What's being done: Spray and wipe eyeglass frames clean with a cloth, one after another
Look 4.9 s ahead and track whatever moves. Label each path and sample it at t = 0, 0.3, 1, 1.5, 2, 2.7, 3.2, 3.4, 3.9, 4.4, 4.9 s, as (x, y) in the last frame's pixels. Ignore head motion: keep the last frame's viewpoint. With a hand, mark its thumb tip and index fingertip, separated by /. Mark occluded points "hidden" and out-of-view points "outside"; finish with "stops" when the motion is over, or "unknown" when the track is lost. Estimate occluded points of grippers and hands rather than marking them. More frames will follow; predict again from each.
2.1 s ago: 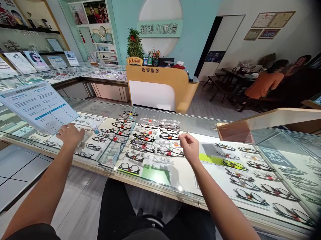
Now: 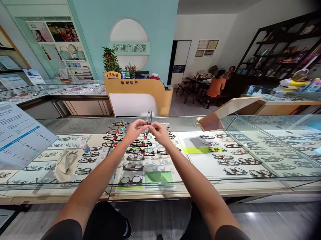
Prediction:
left hand: (149, 126)/(146, 125) (145, 126)/(145, 126) (144, 129)/(143, 128) (146, 130)/(145, 130) (149, 133)/(147, 131) (149, 133)/(148, 132) (149, 133)/(147, 131) (148, 132)/(146, 130) (142, 126)/(140, 126) (146, 131)/(144, 130) (139, 127)/(137, 129)
right hand: (148, 126)/(150, 130) (145, 127)/(148, 131) (158, 123)/(156, 125) (152, 126)/(161, 119) (151, 127)/(162, 117) (152, 126)/(162, 118) (159, 128)/(162, 119) (161, 129)/(161, 119) (159, 132)/(156, 123) (142, 138)/(143, 129) (146, 132)/(146, 127)

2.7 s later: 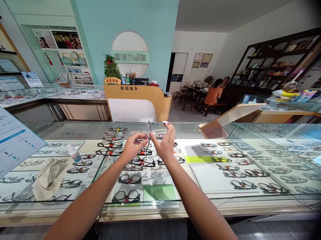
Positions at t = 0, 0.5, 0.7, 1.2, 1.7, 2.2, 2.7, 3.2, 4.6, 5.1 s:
small spray bottle with blue label: (75, 153) (75, 153) (75, 153) (75, 153) (75, 153) (75, 153) (75, 153) (87, 141) (130, 135) (127, 133)
left hand: (149, 140)/(147, 138) (149, 140)/(147, 138) (148, 139)/(146, 137) (141, 132)/(139, 132) (145, 137)/(143, 136) (138, 133)/(135, 135) (76, 144)/(58, 139) (94, 141)/(88, 141) (133, 128)/(133, 139) (131, 129)/(131, 136)
right hand: (152, 132)/(163, 123) (159, 134)/(163, 124) (161, 136)/(162, 125) (159, 139)/(156, 129) (140, 145)/(142, 135) (145, 139)/(145, 133) (147, 137)/(147, 130) (149, 135)/(148, 129) (144, 140)/(139, 142) (151, 133)/(145, 133)

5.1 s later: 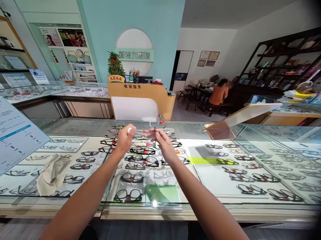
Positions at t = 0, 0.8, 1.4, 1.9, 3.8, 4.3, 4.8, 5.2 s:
small spray bottle with blue label: (130, 131) (88, 139) (88, 138) hidden (92, 135) stops
clear-rimmed eyeglasses: (156, 127) (157, 126) (158, 126) (158, 126) (159, 126) (163, 124) (156, 126) (155, 128)
beige cleaning cloth: (53, 175) (53, 175) (53, 175) (53, 175) (80, 149) (137, 132) (142, 142) (144, 142)
left hand: (135, 127)/(134, 135) (86, 128)/(90, 132) (91, 128)/(90, 132) (91, 127)/(88, 131) (90, 136)/(87, 135) (140, 118)/(138, 126) (143, 126)/(136, 131) (144, 127)/(137, 134)
right hand: (155, 132)/(149, 132) (157, 130)/(151, 131) (157, 130)/(152, 131) (157, 130)/(152, 131) (160, 129)/(154, 130) (164, 127)/(157, 127) (157, 133)/(151, 133) (155, 133)/(150, 133)

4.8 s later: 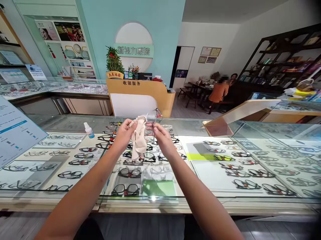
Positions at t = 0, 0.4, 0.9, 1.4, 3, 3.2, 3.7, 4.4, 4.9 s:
clear-rimmed eyeglasses: (153, 121) (152, 123) (151, 122) (153, 123) (157, 123) (155, 122) (153, 122) (151, 125) (146, 129)
beige cleaning cloth: (139, 137) (141, 137) (141, 134) (141, 135) hidden (133, 138) (131, 141) (134, 137) (131, 138)
right hand: (153, 128)/(148, 128) (152, 128)/(147, 128) (152, 128)/(147, 127) (153, 127)/(147, 128) (163, 124)/(154, 125) (162, 125)/(153, 126) (156, 129)/(148, 129) (153, 131)/(145, 131) (150, 136)/(142, 136)

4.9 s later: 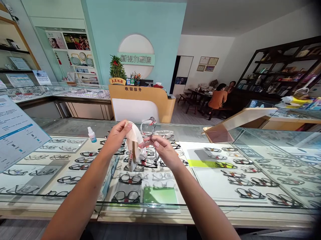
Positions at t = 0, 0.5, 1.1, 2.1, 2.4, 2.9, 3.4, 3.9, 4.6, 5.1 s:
clear-rimmed eyeglasses: (149, 135) (152, 131) (160, 128) (156, 129) (155, 130) (154, 130) (155, 128) (154, 129) stops
beige cleaning cloth: (134, 143) (139, 146) (142, 146) (145, 147) (144, 151) stops
left hand: (132, 123)/(128, 132) (138, 128)/(132, 136) (147, 139)/(143, 144) (153, 139)/(148, 138) (153, 142)/(151, 140) (155, 144)/(154, 139) (155, 145)/(152, 143) (158, 144)/(153, 141) (158, 143)/(155, 142) (151, 134)/(152, 138)
right hand: (153, 141)/(145, 142) (153, 136)/(146, 135) (153, 135)/(150, 133) (154, 137)/(148, 133) (154, 138)/(149, 136) (154, 137)/(148, 139) (155, 135)/(149, 134) (154, 135)/(147, 133) (155, 133)/(150, 134) (152, 135)/(147, 137)

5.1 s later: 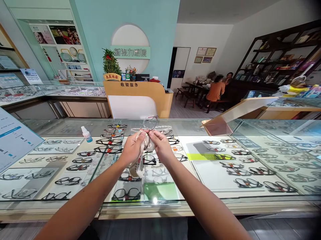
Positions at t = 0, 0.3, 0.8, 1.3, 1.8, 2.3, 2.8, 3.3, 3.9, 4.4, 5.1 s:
clear-rimmed eyeglasses: (150, 128) (153, 126) (143, 136) (144, 139) (145, 140) (143, 145) (147, 142) (146, 141) (144, 148) (145, 139) (143, 128)
beige cleaning cloth: (141, 149) (141, 147) (137, 144) (139, 146) (139, 146) (137, 148) (139, 147) (139, 147) (137, 147) (139, 147) (128, 140)
left hand: (148, 132)/(149, 135) (142, 127)/(143, 137) (137, 125)/(140, 133) (146, 136)/(142, 134) (145, 138)/(143, 133) (140, 128)/(138, 136) (147, 137)/(143, 133) (141, 131)/(141, 138) (141, 129)/(137, 138) (145, 136)/(141, 130) (116, 116)/(121, 127)
right hand: (149, 132)/(143, 135) (153, 128)/(148, 130) (143, 138)/(140, 140) (144, 139)/(142, 145) (145, 139)/(145, 145) (142, 142)/(140, 147) (146, 139)/(146, 145) (147, 139)/(147, 146) (142, 142)/(141, 148) (144, 135)/(144, 141) (148, 129)/(146, 136)

